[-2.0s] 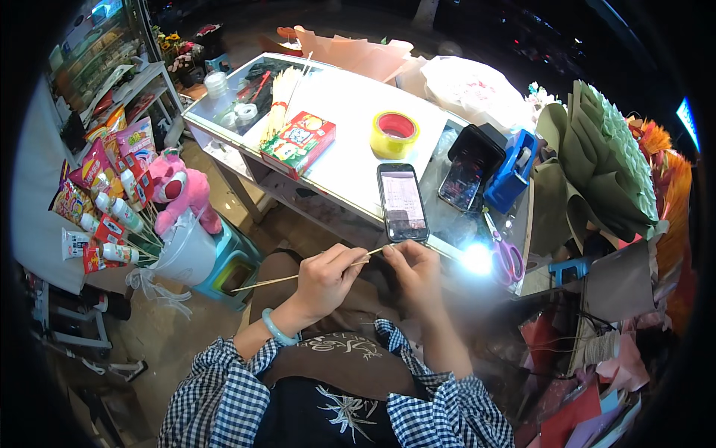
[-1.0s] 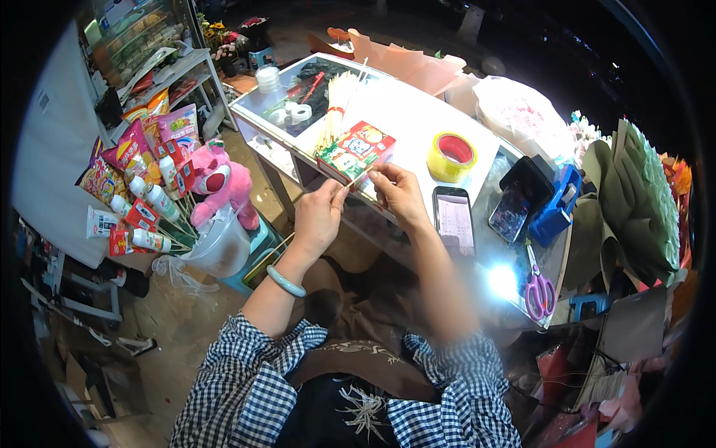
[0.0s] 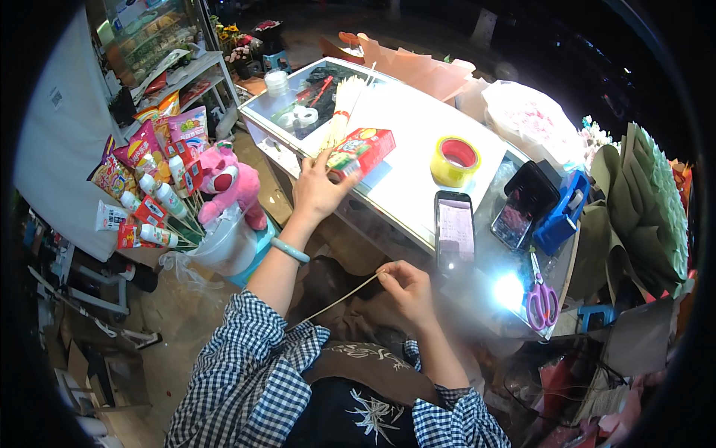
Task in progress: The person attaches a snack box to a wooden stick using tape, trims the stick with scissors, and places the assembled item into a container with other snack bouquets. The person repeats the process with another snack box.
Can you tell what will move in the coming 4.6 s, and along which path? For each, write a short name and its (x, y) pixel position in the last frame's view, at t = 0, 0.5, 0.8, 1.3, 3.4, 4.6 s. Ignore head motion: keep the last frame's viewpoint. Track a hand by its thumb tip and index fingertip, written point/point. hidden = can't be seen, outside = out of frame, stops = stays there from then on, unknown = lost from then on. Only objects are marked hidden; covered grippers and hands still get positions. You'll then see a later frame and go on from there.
red and green snack box: (360, 153) (313, 131) (326, 146) (388, 178) (382, 182) (387, 189)
thin wooden stick: (339, 300) (340, 306) (342, 302) (344, 273) (342, 270) (331, 274)
left hand: (357, 177)/(324, 149) (270, 140)/(316, 144) (283, 154)/(327, 161) (370, 196)/(352, 175) (374, 228)/(351, 177) (369, 232)/(351, 182)
right hand: (381, 274)/(379, 273) (378, 279)/(377, 280) (380, 277)/(378, 277) (383, 253)/(381, 254) (379, 215)/(378, 216) (375, 224)/(384, 225)

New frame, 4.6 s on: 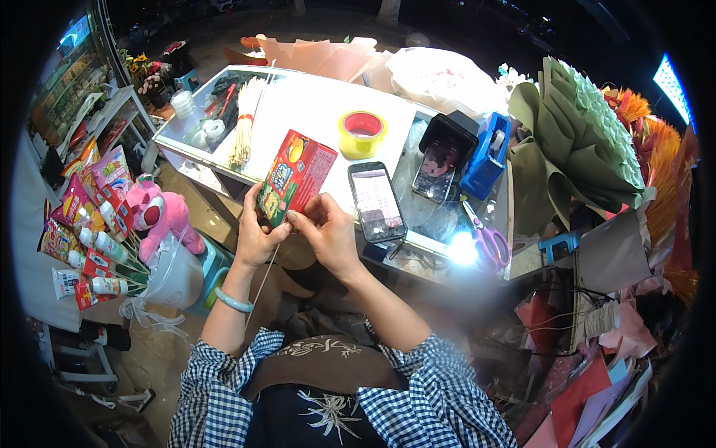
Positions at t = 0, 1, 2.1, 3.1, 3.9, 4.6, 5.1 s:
red and green snack box: (296, 178) (237, 226) (244, 305) (280, 320) (269, 302) (250, 215) (308, 236)
thin wooden stick: (266, 274) (229, 342) hidden (232, 368) (214, 370) hidden hidden
thin wooden stick: hidden hidden hidden hidden (286, 284) (297, 275) (330, 280)
left hand: (290, 224)/(263, 181) (236, 289)/(210, 234) (252, 336)/(223, 312) (282, 340)/(266, 321) (268, 327)/(251, 303) (245, 261)/(227, 214) (265, 288)/(287, 225)
right hand: (293, 215)/(303, 213) (249, 253)/(245, 234) (294, 278)/(297, 280) (306, 295)/(307, 293) (313, 288)/(313, 287) (308, 269)/(307, 267) (329, 259)/(324, 253)

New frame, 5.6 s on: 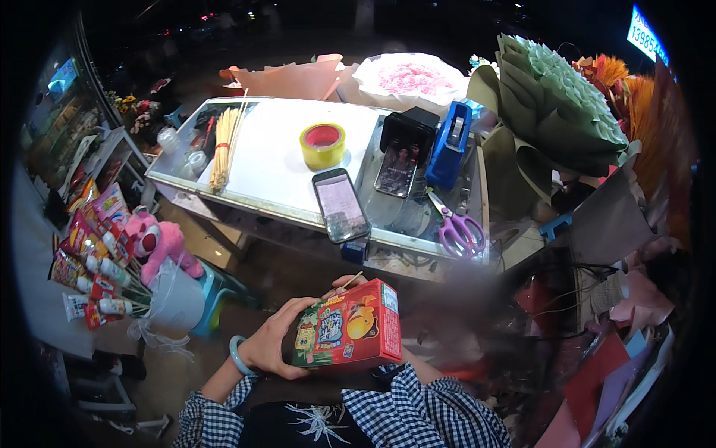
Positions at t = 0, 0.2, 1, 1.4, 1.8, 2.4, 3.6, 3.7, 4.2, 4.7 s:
red and green snack box: (347, 328) (340, 344) (384, 378) (468, 356) (402, 367) (343, 313) (354, 305) (352, 302) stops
thin wooden stick: hidden hidden hidden hidden (249, 328) (237, 364) hidden hidden hidden hidden
thin wooden stick: (347, 283) (338, 299) hidden hidden (292, 307) (254, 327) (268, 336) (268, 338) (276, 336) (277, 335)
left hand: (309, 374)/(317, 302) (305, 387)/(310, 317) (331, 396)/(366, 339) (394, 381)/(441, 315) (360, 377)/(393, 328) (324, 343)/(316, 299) (340, 335)/(326, 294) stops
right hand: (358, 305)/(338, 285) (341, 324)/(327, 304) (385, 348)/(383, 339) (459, 322)/(457, 314) (415, 336)/(402, 334) (477, 131)/(480, 133) (460, 181)/(461, 184) (460, 189)/(459, 192) (346, 324)/(344, 328) (341, 318)/(354, 325)

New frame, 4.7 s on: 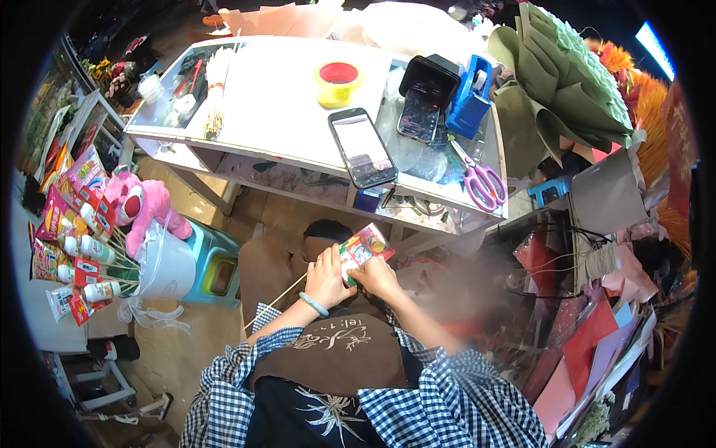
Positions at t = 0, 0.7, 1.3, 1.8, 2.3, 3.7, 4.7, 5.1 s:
red and green snack box: (364, 250) (354, 248) (355, 250) (355, 248) (347, 241) (371, 276) (368, 274) (373, 270)
thin wooden stick: hidden hidden hidden hidden (314, 298) (246, 324) (245, 315) (252, 290)
thin wooden stick: (282, 296) (284, 292) (282, 294) (284, 292) hidden (278, 285) (276, 272) (268, 253)
left hand: (352, 289)/(335, 244) (349, 281)/(322, 241) (344, 286)/(326, 242) (353, 282)/(326, 241) (342, 266)/(323, 242) (352, 304)/(345, 258) (348, 298)/(347, 254) (339, 295)/(353, 254)
right hand: (350, 272)/(362, 279) (354, 279)/(353, 277) (350, 281)/(355, 279) (354, 279)/(356, 276) (346, 268)/(353, 268) (512, 108)/(507, 108) (477, 118)/(479, 118) (494, 148)/(491, 151)

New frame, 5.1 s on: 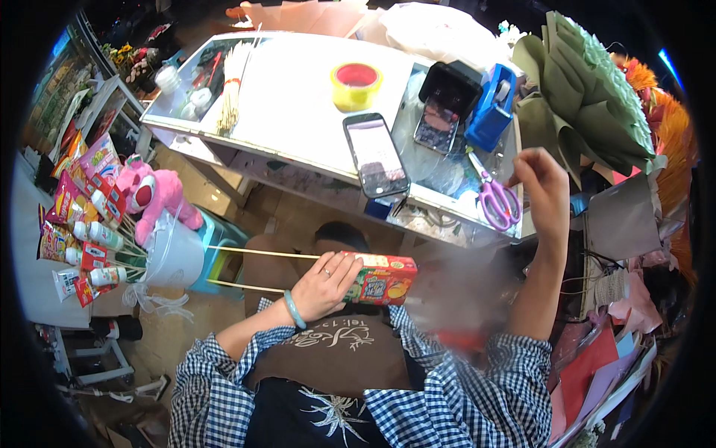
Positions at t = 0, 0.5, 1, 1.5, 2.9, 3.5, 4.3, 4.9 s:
red and green snack box: (378, 279) (382, 294) (387, 300) (390, 305) (381, 302) (381, 299) (387, 306) (387, 306)
thin wooden stick: (255, 288) (265, 294) (266, 295) (269, 291) (271, 294) (270, 295) (271, 285) (274, 279)
thin wooden stick: (274, 253) (287, 261) (295, 260) (298, 262) (300, 262) (299, 263) (302, 257) (302, 253)
left hand: (342, 300)/(359, 261) (352, 305)/(374, 270) (362, 297)/(382, 278) (365, 301)/(386, 285) (360, 299)/(384, 278) (360, 303)/(383, 290) (365, 304)/(390, 298) (360, 306)/(380, 298)
right hand: (512, 166)/(509, 169) (380, 255)/(380, 259) (371, 272)/(374, 271) (376, 279)/(378, 280) (380, 290)/(386, 285) (391, 298)/(402, 292) (376, 277)/(371, 284) (372, 292)/(367, 274)

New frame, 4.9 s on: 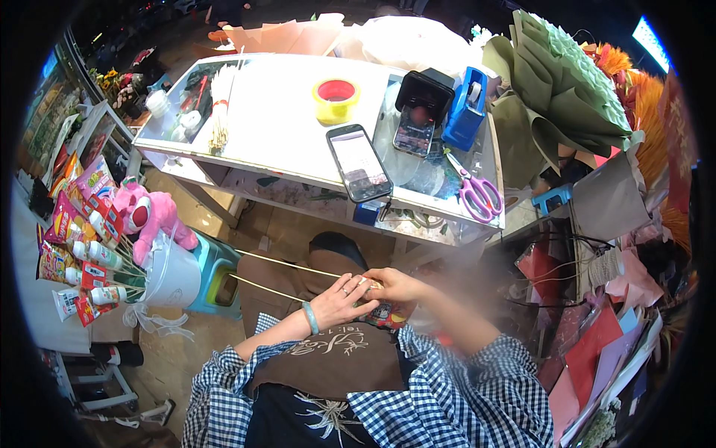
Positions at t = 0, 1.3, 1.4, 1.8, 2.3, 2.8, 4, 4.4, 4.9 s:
red and green snack box: (383, 308) (389, 304) (386, 303) (348, 283) (353, 279) (349, 275) stops
thin wooden stick: (271, 290) (263, 312) (259, 315) (243, 337) (245, 340) (282, 326) stops
thin wooden stick: (296, 265) (291, 278) (289, 279) (269, 300) (262, 300) (281, 290) stops
yellow tape roll with red core: (336, 101) (336, 101) (336, 101) (336, 101) (333, 101) (293, 101) (377, 302) (341, 277) (294, 278)
left hand: (356, 311)/(375, 301) (354, 304)/(374, 281) (353, 310)/(369, 278) (333, 316)/(330, 271) (330, 315)/(320, 269) (269, 256)/(265, 227) (339, 269)/(374, 264) (322, 265)/(330, 244) (275, 272)/(274, 248)
right hand: (367, 296)/(361, 280) (370, 291)/(360, 281) (365, 287)/(358, 273) (363, 275)/(357, 258) (338, 109)/(334, 100) (311, 145)/(301, 130) (388, 263)/(385, 284) (352, 234)/(345, 239) (318, 252)/(314, 247)

